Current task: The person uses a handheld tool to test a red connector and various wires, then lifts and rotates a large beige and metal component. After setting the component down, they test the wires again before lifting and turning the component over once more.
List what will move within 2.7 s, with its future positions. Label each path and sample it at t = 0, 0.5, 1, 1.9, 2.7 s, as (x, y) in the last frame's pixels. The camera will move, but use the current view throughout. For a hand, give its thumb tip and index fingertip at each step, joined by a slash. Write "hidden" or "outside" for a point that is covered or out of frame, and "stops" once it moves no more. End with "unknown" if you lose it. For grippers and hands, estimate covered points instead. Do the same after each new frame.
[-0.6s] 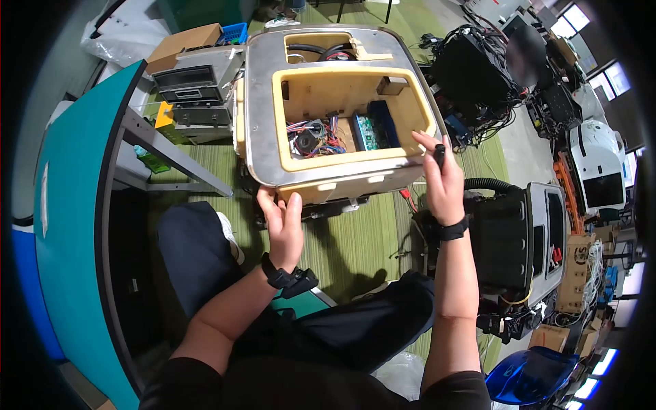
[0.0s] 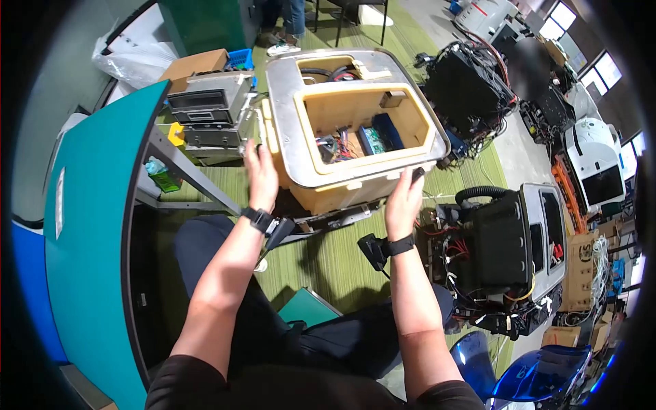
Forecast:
large beige and metal machine component: (351, 135) (345, 125) (354, 107) (358, 87) (357, 81)
black handheld tool: (417, 175) (438, 146) (437, 85) (393, 129) (400, 108)
left hand: (261, 149)/(252, 141) (292, 137)/(282, 131) (279, 100)/(265, 99) (290, 85)/(290, 83) (293, 85)/(289, 86)
right hand: (410, 171)/(412, 164) (431, 145)/(426, 141) (432, 85)/(426, 89) (388, 124)/(395, 124) (396, 104)/(399, 105)

